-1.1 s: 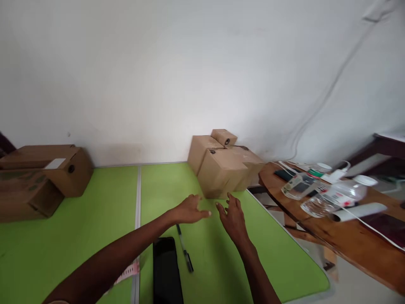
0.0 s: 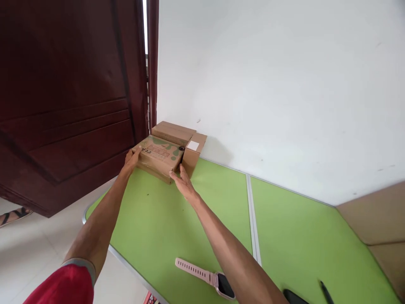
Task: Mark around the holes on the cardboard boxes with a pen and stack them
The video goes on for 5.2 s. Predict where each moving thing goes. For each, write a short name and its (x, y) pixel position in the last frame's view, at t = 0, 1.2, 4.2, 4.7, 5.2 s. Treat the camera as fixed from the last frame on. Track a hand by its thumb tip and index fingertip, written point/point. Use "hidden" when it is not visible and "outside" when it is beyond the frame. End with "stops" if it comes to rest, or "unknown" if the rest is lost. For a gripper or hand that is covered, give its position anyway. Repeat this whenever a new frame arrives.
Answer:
green-printed coconut cardboard box: (158, 157) (206, 211) (252, 256) outside outside
left hand: (140, 149)/(135, 147) (171, 176)/(166, 171) unknown
right hand: (168, 172)/(172, 164) (270, 197)/(214, 199) (346, 295)/(303, 276) outside/(318, 285) outside/(322, 296)

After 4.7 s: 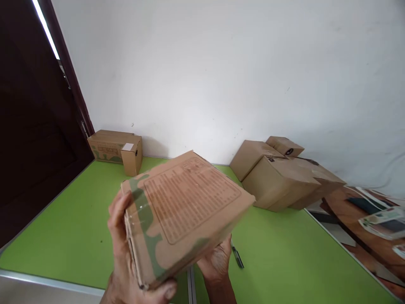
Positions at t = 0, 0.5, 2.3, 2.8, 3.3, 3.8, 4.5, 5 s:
green-printed coconut cardboard box: (184, 215) (197, 222) (182, 215) (225, 239) (207, 210) (202, 209) (205, 229) (231, 266)
left hand: (178, 274)/(128, 193) (194, 267)/(156, 200) (131, 196)/(137, 201) (163, 227)/(147, 181) (145, 203)/(148, 172) (132, 180)/(145, 173) (154, 210)/(163, 205) (191, 259)/(178, 204)
right hand: (226, 221)/(206, 213) (235, 222)/(206, 218) (228, 218)/(231, 198) unknown

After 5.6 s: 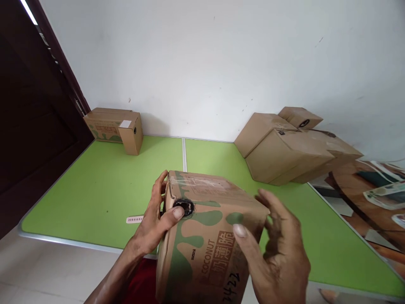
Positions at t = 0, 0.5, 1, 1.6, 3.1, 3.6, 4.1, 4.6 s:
green-printed coconut cardboard box: (210, 238) (199, 234) (197, 233) (129, 211) (192, 244) (193, 243) (192, 245) (192, 248)
black pen: hidden hidden hidden (229, 198) (210, 262) (212, 266) (213, 269) (227, 272)
left hand: (178, 204)/(166, 171) (180, 215)/(167, 175) (175, 217)/(171, 175) (83, 175)/(98, 157) (175, 253)/(163, 181) (178, 254)/(167, 182) stops
right hand: (234, 217)/(258, 189) (193, 215)/(211, 196) (186, 219)/(205, 197) (225, 190)/(221, 189) (189, 249)/(182, 235) (186, 244)/(182, 233) (191, 242)/(185, 240) (203, 246)/(200, 245)

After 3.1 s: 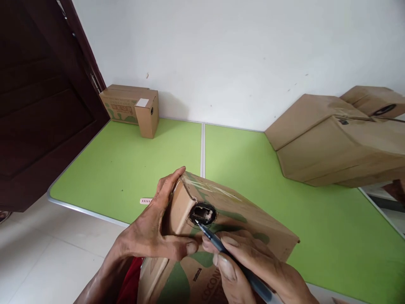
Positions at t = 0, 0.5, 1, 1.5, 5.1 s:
black pen: (233, 262) (237, 268) (237, 270) (252, 276) (219, 212)
right hand: (215, 248)/(210, 233) (212, 242)/(213, 233) (220, 241)/(214, 240) (232, 247)/(232, 248) unknown

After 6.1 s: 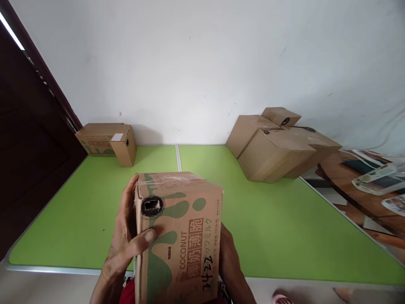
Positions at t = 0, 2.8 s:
left hand: (153, 226)/(138, 177) (165, 242)/(143, 179)
right hand: (214, 224)/(195, 221) (211, 252)/(188, 228)

